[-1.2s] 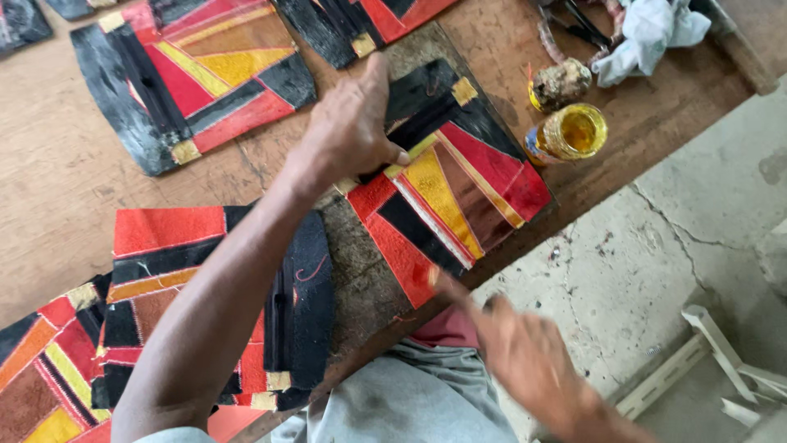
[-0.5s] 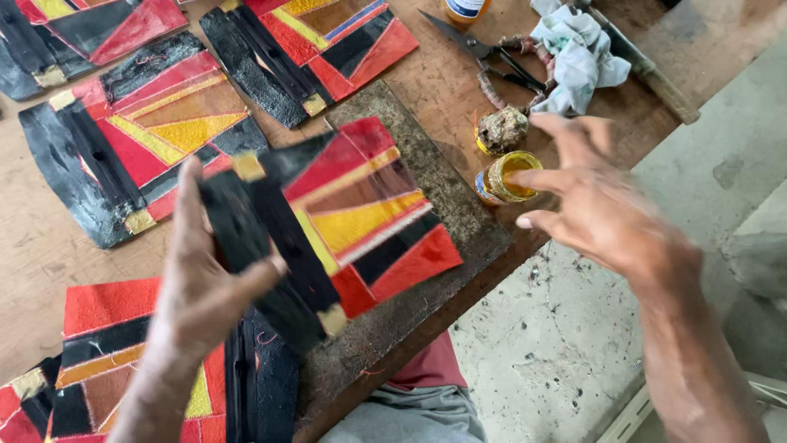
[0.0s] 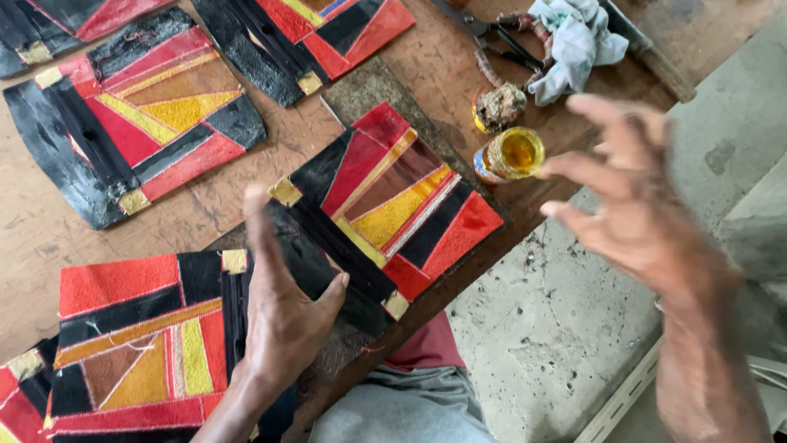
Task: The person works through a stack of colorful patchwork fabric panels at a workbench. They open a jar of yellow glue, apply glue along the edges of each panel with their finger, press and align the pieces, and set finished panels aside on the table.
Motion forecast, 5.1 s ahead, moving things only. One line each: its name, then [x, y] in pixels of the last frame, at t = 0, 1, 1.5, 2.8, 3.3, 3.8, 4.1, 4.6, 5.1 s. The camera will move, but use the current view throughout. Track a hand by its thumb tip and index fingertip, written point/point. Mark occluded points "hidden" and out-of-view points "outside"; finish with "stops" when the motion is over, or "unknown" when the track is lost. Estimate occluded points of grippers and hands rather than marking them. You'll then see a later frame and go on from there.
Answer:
patchwork zipper panel with yellow wedge and white stripe: [375, 221] [382, 227] [384, 221] [378, 217] [381, 225] [379, 222] [385, 221] [387, 216] [390, 215]
left hand: [343, 277]/[269, 195] [345, 283]/[311, 215] [347, 282]/[310, 214] [342, 285]/[306, 216] [340, 288]/[280, 199] [281, 215]/[259, 196] [329, 241]/[275, 158] [335, 245]/[295, 182] [336, 243]/[294, 182]
right hand: [555, 209]/[555, 166] [440, 346]/[427, 316] [448, 324]/[424, 281] [525, 275]/[498, 208] [546, 229]/[547, 172] [540, 204]/[532, 165] [592, 251]/[629, 158] [435, 360]/[409, 286] [439, 342]/[407, 293]

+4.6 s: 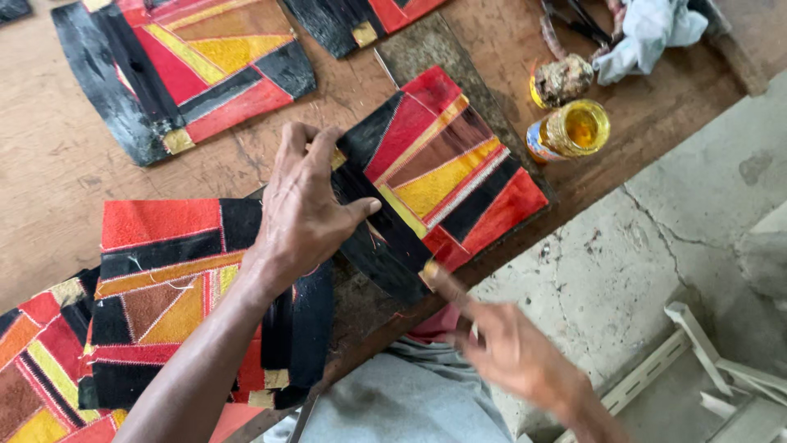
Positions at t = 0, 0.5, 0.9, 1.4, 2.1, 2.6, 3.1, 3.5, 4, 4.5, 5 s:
patchwork zipper panel with yellow wedge and white stripe: [430, 185] [434, 183] [433, 181] [435, 189] [430, 189] [432, 183] [22, 46] outside [33, 147] [4, 148] [4, 148]
left hand: [373, 209]/[341, 139] [375, 207]/[339, 138] [376, 210]/[339, 141] [373, 208]/[344, 134] [370, 209]/[340, 129] [378, 249]/[372, 212] outside outside outside [16, 198]/outside [185, 248]/[163, 217]
right hand: [458, 336]/[441, 259] [465, 318]/[440, 266] [445, 358]/[418, 288] [466, 320]/[443, 265] [549, 272]/[532, 203] [483, 314]/[486, 260] [374, 265]/[390, 178] [251, 241]/[228, 148] [260, 212]/[234, 135] [309, 227]/[272, 114] [327, 231]/[306, 119]

